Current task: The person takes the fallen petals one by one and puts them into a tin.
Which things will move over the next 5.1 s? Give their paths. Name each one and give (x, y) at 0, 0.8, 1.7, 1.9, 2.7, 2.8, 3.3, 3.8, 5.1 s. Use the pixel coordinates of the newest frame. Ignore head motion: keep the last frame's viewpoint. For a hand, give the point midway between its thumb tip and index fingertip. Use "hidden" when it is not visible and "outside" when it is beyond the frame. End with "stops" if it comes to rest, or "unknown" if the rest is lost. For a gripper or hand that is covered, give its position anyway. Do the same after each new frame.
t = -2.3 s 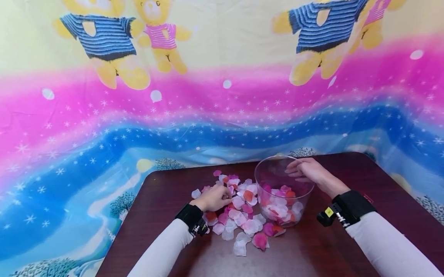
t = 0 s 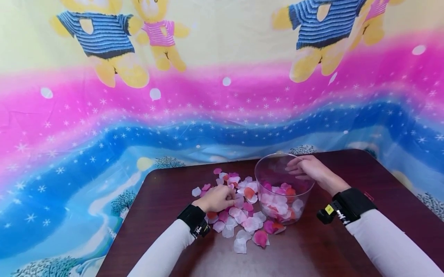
pale lilac petal: (239, 201) (260, 170) hidden hidden hidden hidden hidden hidden hidden
pale pink petal: hidden (240, 198) (240, 198) (240, 198) (240, 173) (246, 166) hidden hidden hidden
left hand: (237, 203) (255, 171) (235, 189) (237, 195) (241, 176) (247, 171) (271, 172) (237, 175) (227, 189)

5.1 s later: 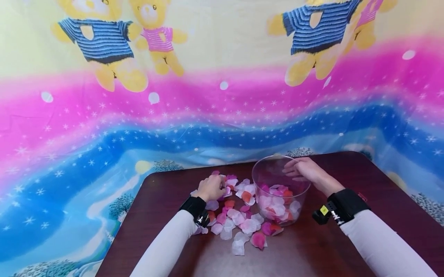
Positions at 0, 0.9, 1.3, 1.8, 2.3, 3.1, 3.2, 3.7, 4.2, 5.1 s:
pink petal with red edge: hidden (231, 195) (231, 196) (232, 182) (259, 163) hidden hidden hidden hidden hidden
white petal: hidden hidden hidden (235, 197) (235, 197) (235, 197) (235, 197) (235, 197) (235, 197) (254, 168)
left hand: (225, 190) (227, 194) (229, 196) (227, 183) (254, 164) (250, 167) (242, 170) (228, 192) (234, 198) (251, 168)

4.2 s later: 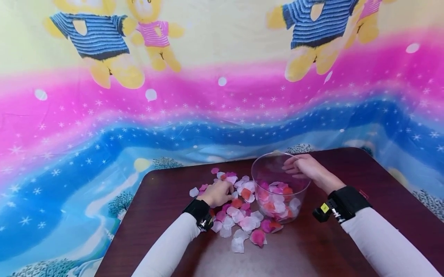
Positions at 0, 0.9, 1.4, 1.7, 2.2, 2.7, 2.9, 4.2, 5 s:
white petal: (234, 195) (253, 166) hidden hidden hidden hidden hidden hidden hidden
orange-red petal: (237, 203) (237, 203) (237, 203) (237, 203) (237, 203) (233, 201) (231, 196) hidden hidden
left hand: (234, 196) (250, 167) (251, 168) (235, 181) (231, 199) (230, 198) (229, 191) (248, 169) (229, 202)

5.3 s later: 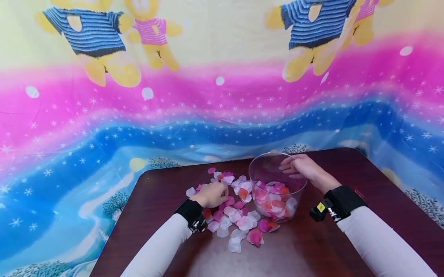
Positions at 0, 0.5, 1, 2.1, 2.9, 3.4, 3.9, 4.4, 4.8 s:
pink petal: (230, 201) (234, 173) (261, 174) hidden hidden hidden hidden hidden hidden
magenta petal: hidden (223, 207) hidden (223, 206) (234, 168) hidden hidden hidden hidden
left hand: (227, 200) (232, 173) (257, 171) (221, 206) (230, 170) (254, 170) (227, 184) (216, 200) (218, 200)

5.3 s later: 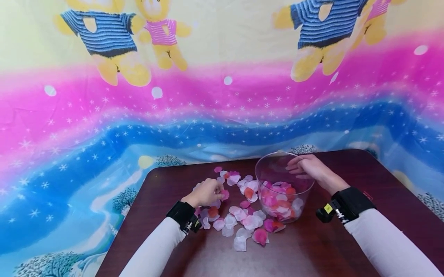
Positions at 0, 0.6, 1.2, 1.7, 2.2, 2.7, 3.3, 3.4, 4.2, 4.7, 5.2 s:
deep pink petal: (225, 195) (259, 164) (270, 171) hidden hidden hidden hidden hidden hidden hidden hidden
light pink petal: hidden hidden hidden hidden (210, 193) (210, 193) (207, 189) (208, 187) (266, 171) hidden hidden
left hand: (224, 197) (257, 167) (269, 171) (261, 169) (211, 188) (206, 196) (205, 190) (206, 187) (261, 167) (233, 177) (204, 191)

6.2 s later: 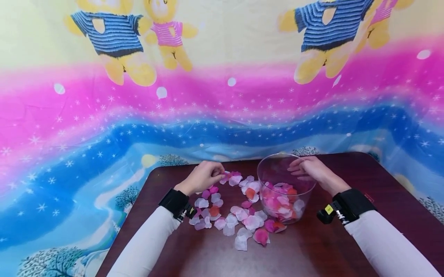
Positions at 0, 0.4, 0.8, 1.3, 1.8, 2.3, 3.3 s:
dark magenta petal: (226, 175) (260, 173) hidden hidden hidden hidden hidden
dark pink petal: (206, 194) (206, 194) (206, 194) (206, 194) (208, 193) (217, 180) hidden
left hand: (225, 177) (258, 173) (265, 174) (221, 180) (205, 196) (218, 181) (252, 172)

